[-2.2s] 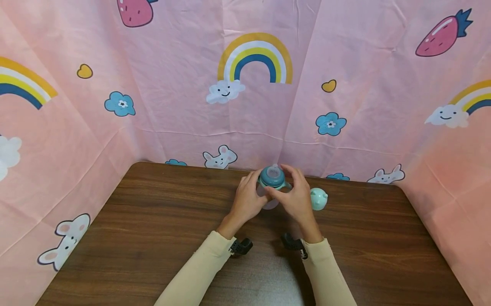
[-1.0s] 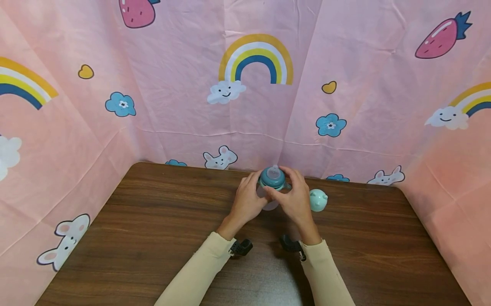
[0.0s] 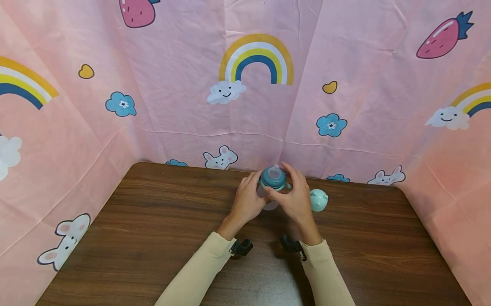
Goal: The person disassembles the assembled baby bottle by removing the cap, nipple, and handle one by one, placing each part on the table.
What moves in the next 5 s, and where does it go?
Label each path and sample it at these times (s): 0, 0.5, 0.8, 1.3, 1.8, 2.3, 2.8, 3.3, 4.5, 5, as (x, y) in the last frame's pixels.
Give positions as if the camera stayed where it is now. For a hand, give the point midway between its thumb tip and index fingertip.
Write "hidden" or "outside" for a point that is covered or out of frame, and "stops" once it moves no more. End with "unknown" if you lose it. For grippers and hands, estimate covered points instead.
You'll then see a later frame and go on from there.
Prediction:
clear bottle nipple with teal collar: (274, 176) (273, 176) (273, 176) (273, 175) (273, 176) (273, 175) (273, 175) (273, 175) (282, 169) (305, 169)
right hand: (266, 176) (265, 176) (265, 176) (266, 175) (263, 176) (265, 175) (265, 175) (264, 175) (275, 170) (297, 171)

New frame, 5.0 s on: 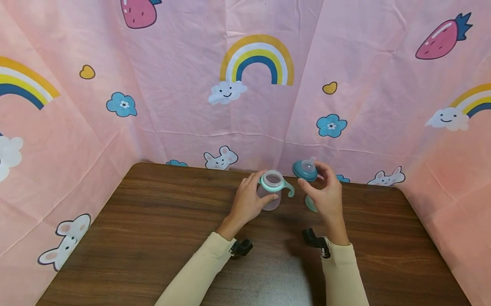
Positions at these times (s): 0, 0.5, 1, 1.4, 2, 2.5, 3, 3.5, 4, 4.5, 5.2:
clear bottle nipple with teal collar: (305, 169) (330, 176) (344, 186) (344, 195) (339, 202) (338, 203) stops
right hand: (298, 171) (322, 176) (334, 185) (335, 195) (330, 202) (329, 202) (331, 198) (322, 181) (291, 183) (280, 186) (279, 187)

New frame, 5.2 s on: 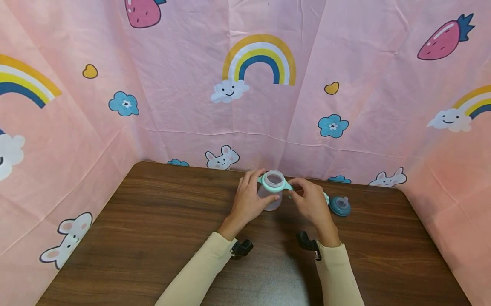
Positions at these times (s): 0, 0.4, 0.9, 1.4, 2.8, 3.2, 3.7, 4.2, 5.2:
mint green bottle handle ring: (274, 182) (274, 182) (274, 181) (275, 180) (275, 179) (275, 178) (276, 175) (279, 172) (297, 170)
right hand: (280, 187) (280, 188) (281, 187) (282, 187) (282, 187) (282, 186) (283, 184) (285, 183) (298, 184)

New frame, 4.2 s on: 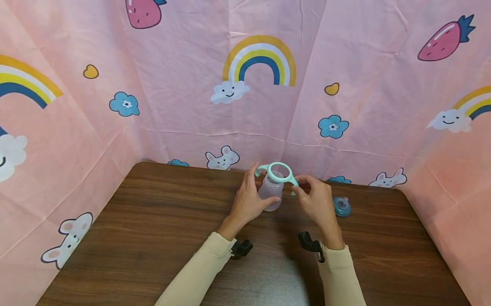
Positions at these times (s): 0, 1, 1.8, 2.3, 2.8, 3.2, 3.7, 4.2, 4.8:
mint green bottle handle ring: (279, 173) (297, 170) (299, 176) (296, 180) (294, 182) (294, 183) (292, 184) stops
right hand: (285, 183) (298, 185) (294, 191) (289, 194) (287, 196) (286, 197) (284, 199) (282, 200) (281, 201)

